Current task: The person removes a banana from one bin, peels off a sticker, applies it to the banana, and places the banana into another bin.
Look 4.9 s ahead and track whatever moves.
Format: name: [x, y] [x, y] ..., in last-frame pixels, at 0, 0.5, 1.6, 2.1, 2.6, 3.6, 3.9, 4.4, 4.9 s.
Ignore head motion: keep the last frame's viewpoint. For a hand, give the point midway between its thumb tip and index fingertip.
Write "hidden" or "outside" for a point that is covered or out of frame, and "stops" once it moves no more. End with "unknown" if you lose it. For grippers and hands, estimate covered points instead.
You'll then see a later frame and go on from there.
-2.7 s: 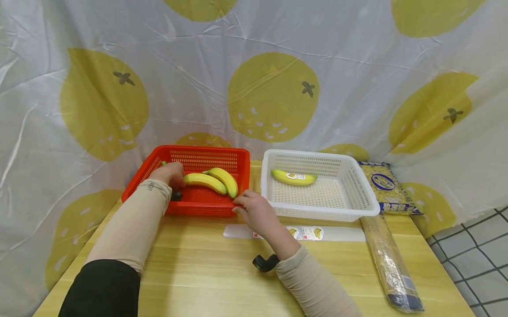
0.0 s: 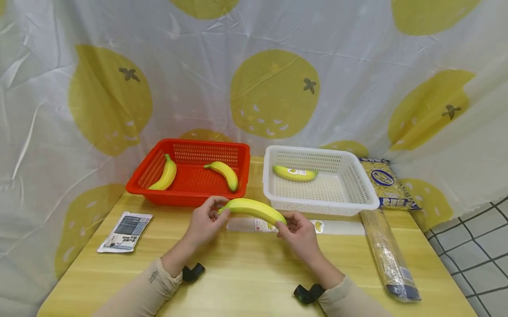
yellow banana: [252, 208] [251, 226] [255, 247] stops
white sticker backing strip: [311, 226] [311, 226] [311, 226] [311, 226] [306, 231] [307, 233] [310, 239] [311, 241] [303, 232]
left hand: [223, 207] [229, 228] [232, 250] [233, 248] [236, 236] stops
right hand: [272, 222] [271, 238] [273, 252] [278, 224] [273, 225] stops

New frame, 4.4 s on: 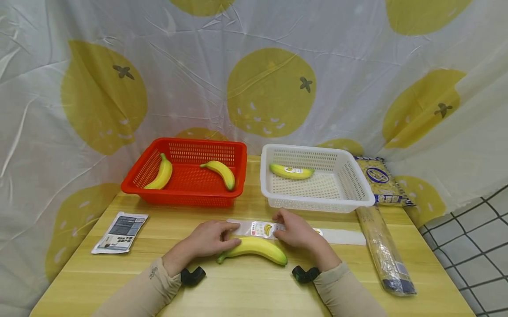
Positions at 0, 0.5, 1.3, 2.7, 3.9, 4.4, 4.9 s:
white sticker backing strip: [315, 233] [308, 223] [308, 230] [305, 233] stops
left hand: [235, 237] [236, 235] [237, 228] [251, 229] stops
right hand: [268, 227] [268, 225] [263, 223] [257, 228] [253, 230] stops

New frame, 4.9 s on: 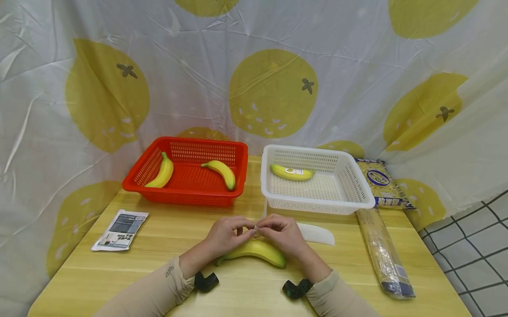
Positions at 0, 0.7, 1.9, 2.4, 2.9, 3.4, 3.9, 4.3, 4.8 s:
banana label sticker: [256, 229] [256, 229] [255, 226] [254, 224] [254, 224] [254, 223] [251, 222] [249, 221] [251, 217]
left hand: [251, 231] [250, 230] [247, 227] [246, 227] [247, 227] [245, 226] [240, 222] stops
right hand: [253, 231] [252, 230] [257, 229] [256, 227] [258, 227] [259, 225] [261, 224] [264, 223] [264, 220]

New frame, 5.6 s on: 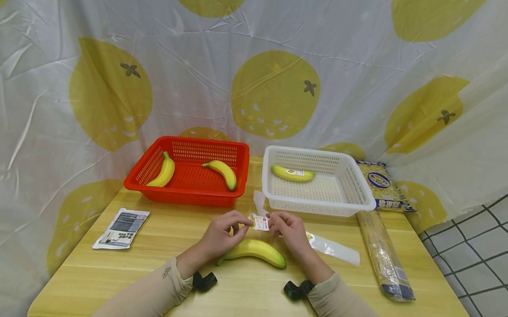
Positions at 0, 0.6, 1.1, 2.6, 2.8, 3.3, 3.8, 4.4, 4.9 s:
banana label sticker: [259, 223] [258, 230] [255, 232] [253, 243] [253, 244] [252, 241] stops
left hand: [244, 228] [244, 232] [243, 223] [241, 244] [240, 244] [240, 244] [243, 241] stops
right hand: [264, 219] [258, 227] [258, 230] [254, 241] stops

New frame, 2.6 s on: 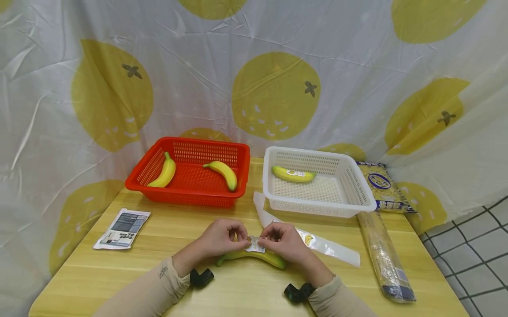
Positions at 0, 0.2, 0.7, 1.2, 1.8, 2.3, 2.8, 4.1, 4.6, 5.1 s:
yellow banana: [252, 251] [252, 251] [252, 251] [253, 249] [254, 248] [254, 247] [254, 246] [254, 245] [254, 245] [263, 246]
right hand: [255, 242] [255, 243] [253, 243] [254, 243] [252, 244] [253, 243] [254, 244] [255, 246] [266, 252] [286, 258]

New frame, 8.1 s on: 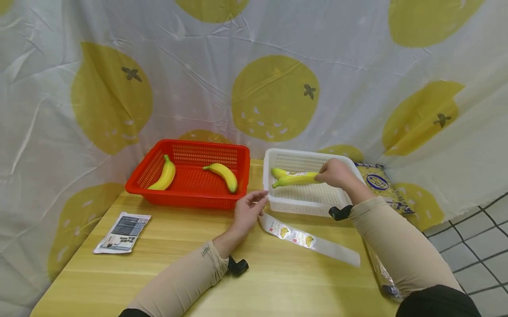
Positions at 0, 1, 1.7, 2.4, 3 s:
banana label sticker: [302, 174] [295, 182] stops
left hand: [263, 196] [263, 197] [263, 197] [257, 185] [183, 137]
right hand: [317, 180] [311, 194] [311, 193] [295, 180] [262, 189]

